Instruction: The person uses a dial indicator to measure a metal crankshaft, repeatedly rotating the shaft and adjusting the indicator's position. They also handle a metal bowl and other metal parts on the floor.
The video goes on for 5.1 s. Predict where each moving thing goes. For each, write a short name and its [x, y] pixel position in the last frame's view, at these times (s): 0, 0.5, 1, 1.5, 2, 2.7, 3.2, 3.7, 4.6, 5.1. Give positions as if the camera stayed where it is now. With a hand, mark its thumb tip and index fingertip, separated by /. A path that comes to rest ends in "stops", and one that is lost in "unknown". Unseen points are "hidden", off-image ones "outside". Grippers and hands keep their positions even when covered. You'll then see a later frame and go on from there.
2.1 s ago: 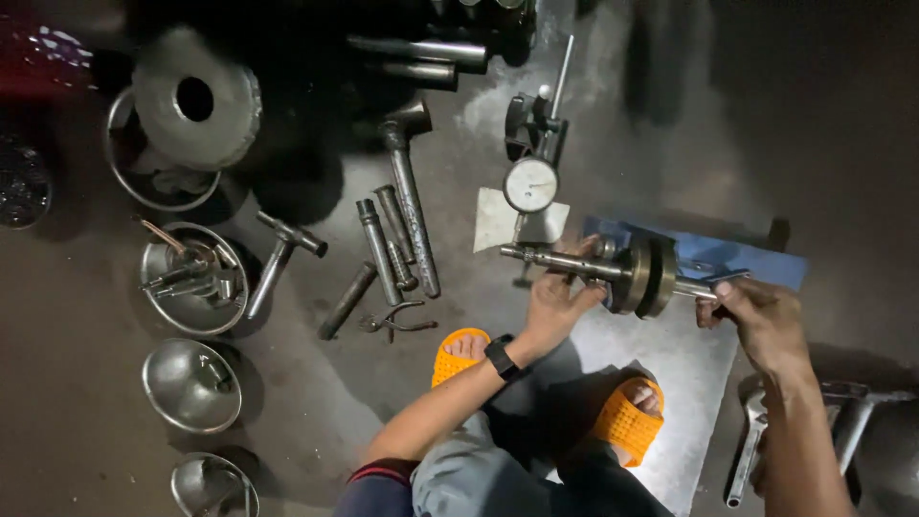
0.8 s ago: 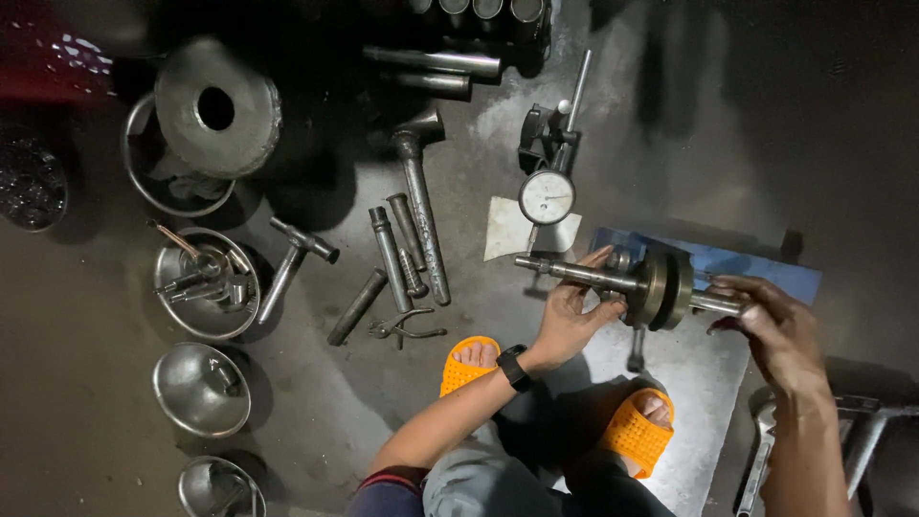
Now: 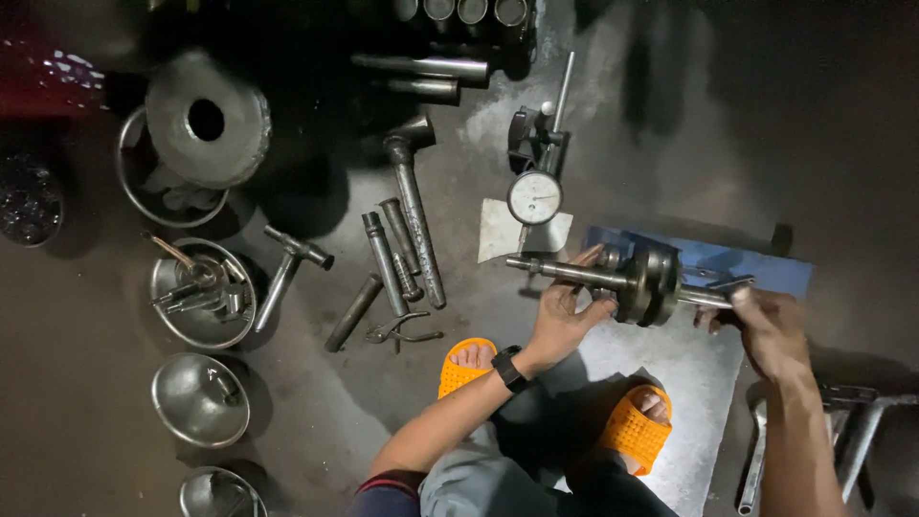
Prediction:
metal crankshaft with connecting rod: [648, 284] [643, 284] [639, 286] [689, 334] [762, 390] [668, 301] [650, 290] [648, 287] stops
left hand: [613, 302]/[601, 253] [600, 283]/[587, 254] [593, 275]/[593, 272] [520, 364]/[516, 378] [710, 253]/[761, 283] [601, 310]/[601, 290] [590, 291]/[589, 285] [618, 307]/[599, 249] [527, 252]/[501, 223] [542, 168]/[524, 111]
right hand: [735, 287]/[720, 313] [748, 287]/[743, 242] [659, 292]/[659, 263] [694, 357]/[703, 334] outside [743, 328]/[748, 296] [712, 318]/[720, 286] [773, 303]/[752, 327] [770, 303]/[747, 325] [766, 324]/[749, 294]

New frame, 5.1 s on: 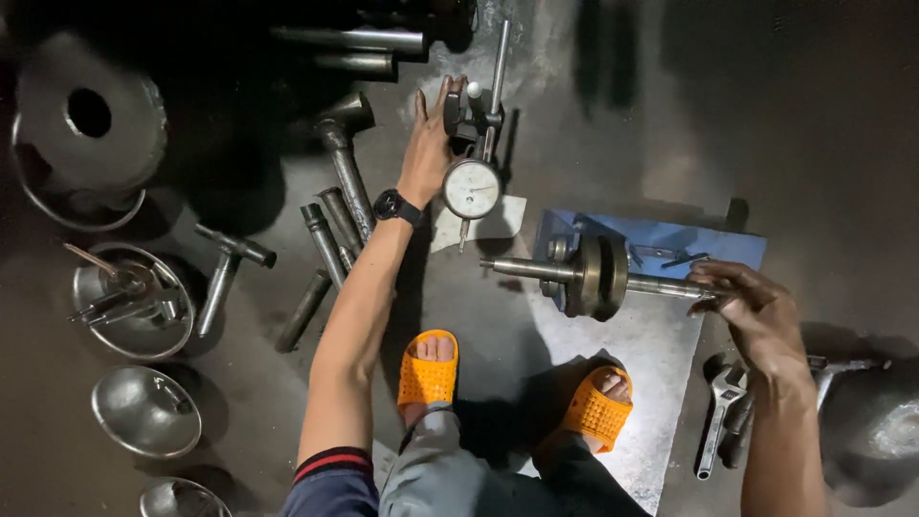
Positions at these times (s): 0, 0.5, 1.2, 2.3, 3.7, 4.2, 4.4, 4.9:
dial indicator on magnetic stand: [474, 167] [536, 171] [539, 173] [538, 174] [533, 174] [525, 174] stops
left hand: [488, 146]/[462, 84] [509, 152]/[506, 81] [511, 158]/[508, 83] [512, 152]/[511, 82] [518, 148]/[513, 81] [505, 166]/[486, 105] [414, 319]/[394, 289] outside
right hand: [714, 305]/[699, 272] [710, 281]/[699, 308] [699, 305]/[702, 283] [718, 287]/[696, 297] [683, 258]/[684, 195] [591, 293]/[605, 268] [605, 349]/[609, 351] unknown

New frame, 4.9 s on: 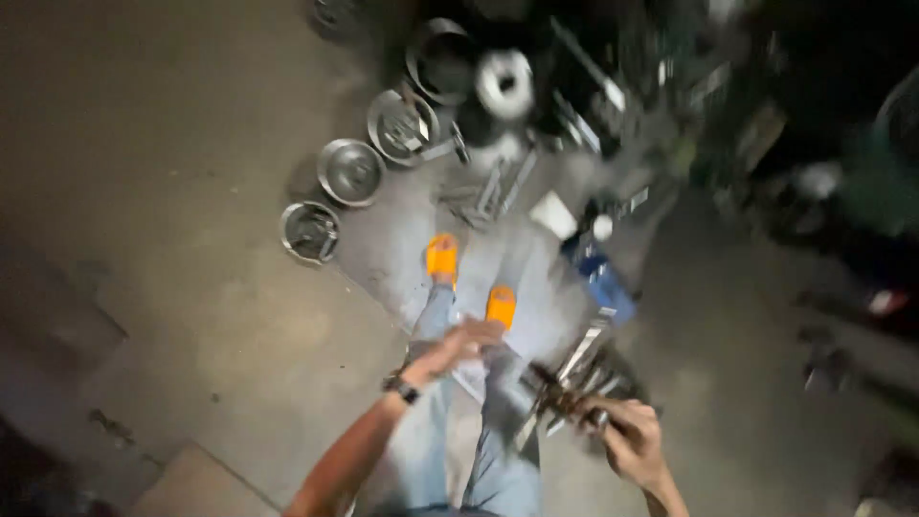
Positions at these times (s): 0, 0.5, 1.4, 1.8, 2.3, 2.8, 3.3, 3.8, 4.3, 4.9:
metal crankshaft with connecting rod: [564, 391] outside outside outside hidden outside outside outside hidden outside
left hand: [470, 330]/[490, 332] [169, 477]/[204, 468] outside unknown
right hand: [596, 420]/[584, 411] outside outside outside unknown

